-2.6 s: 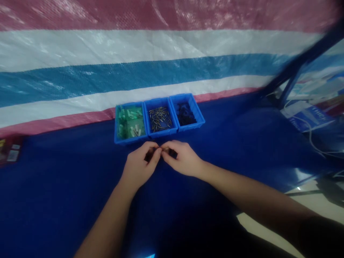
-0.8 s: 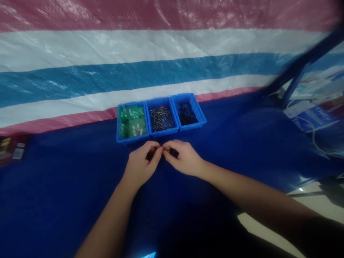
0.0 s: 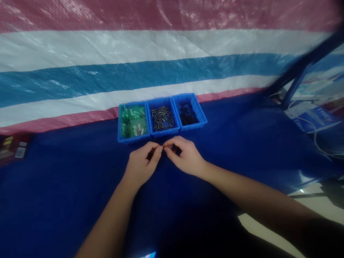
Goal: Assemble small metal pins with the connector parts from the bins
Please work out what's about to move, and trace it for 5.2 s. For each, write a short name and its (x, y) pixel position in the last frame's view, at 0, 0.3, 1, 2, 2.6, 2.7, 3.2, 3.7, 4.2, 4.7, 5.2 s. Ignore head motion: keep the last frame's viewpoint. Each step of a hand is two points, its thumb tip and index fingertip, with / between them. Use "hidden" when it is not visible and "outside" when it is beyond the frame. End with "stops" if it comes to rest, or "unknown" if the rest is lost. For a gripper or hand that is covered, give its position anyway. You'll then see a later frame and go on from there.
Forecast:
small dark blue connector with metal pin: (163, 146) (163, 146) (178, 129) hidden hidden hidden hidden hidden hidden hidden hidden
small dark blue connector with metal pin: hidden hidden hidden (156, 161) (159, 149) (161, 146) stops
left hand: (160, 149)/(160, 150) (159, 149)/(160, 148) (158, 147)/(160, 151) (145, 141)/(150, 146) (154, 147)/(156, 150) (157, 149)/(159, 149) (158, 148)/(159, 148) (158, 149)/(159, 146) stops
right hand: (167, 149)/(163, 149) (167, 149)/(163, 147) (178, 131)/(178, 130) (160, 165)/(153, 163) (167, 148)/(158, 149) (169, 145)/(161, 147) (165, 147)/(162, 146) stops

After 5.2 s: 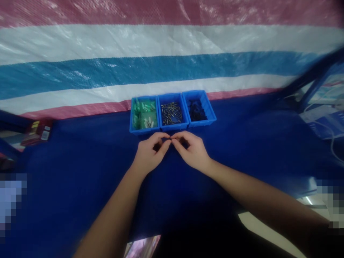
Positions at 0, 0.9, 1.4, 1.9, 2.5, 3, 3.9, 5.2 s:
small dark blue connector with metal pin: (171, 138) (171, 139) (171, 139) (172, 138) (172, 139) (172, 139) (192, 123) hidden
left hand: (168, 142)/(169, 138) (169, 143)/(168, 140) (168, 143)/(169, 139) (169, 143)/(169, 137) (168, 143)/(169, 139) (168, 142)/(169, 141) (162, 137)/(165, 140) (164, 141)/(164, 139)
right hand: (174, 141)/(171, 139) (174, 141)/(171, 139) (173, 139)/(171, 137) (173, 139)/(172, 138) (174, 139)/(172, 138) (173, 141)/(172, 138) (192, 126)/(189, 118) (180, 140)/(175, 139)

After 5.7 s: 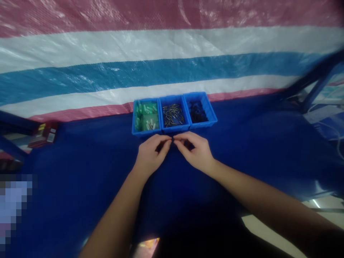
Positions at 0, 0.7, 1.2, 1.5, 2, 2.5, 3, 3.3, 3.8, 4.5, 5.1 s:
right hand: (177, 143)/(173, 139) (177, 142)/(174, 139) (176, 145)/(172, 141) (177, 142)/(174, 139) (177, 142)/(174, 139) (177, 141)/(175, 142) (176, 142)/(175, 143) (177, 142)/(175, 143) (176, 142)/(175, 146) (176, 143)/(174, 138) (175, 141)/(174, 139)

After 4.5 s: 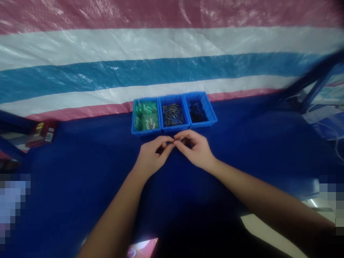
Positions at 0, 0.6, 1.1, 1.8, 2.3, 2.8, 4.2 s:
small dark blue connector with metal pin: hidden hidden hidden (167, 146) (170, 147) (173, 143) (173, 139)
left hand: (171, 146)/(173, 141) (169, 144)/(170, 140) (164, 140)/(168, 141) (154, 134)/(160, 137) (156, 135)/(161, 138) (161, 137)/(163, 138) (169, 143)/(170, 139)
right hand: (175, 143)/(174, 138) (175, 141)/(174, 139) (193, 123)/(195, 113) (173, 151)/(168, 150) (174, 150)/(170, 147) (177, 143)/(172, 144) (177, 142)/(173, 140)

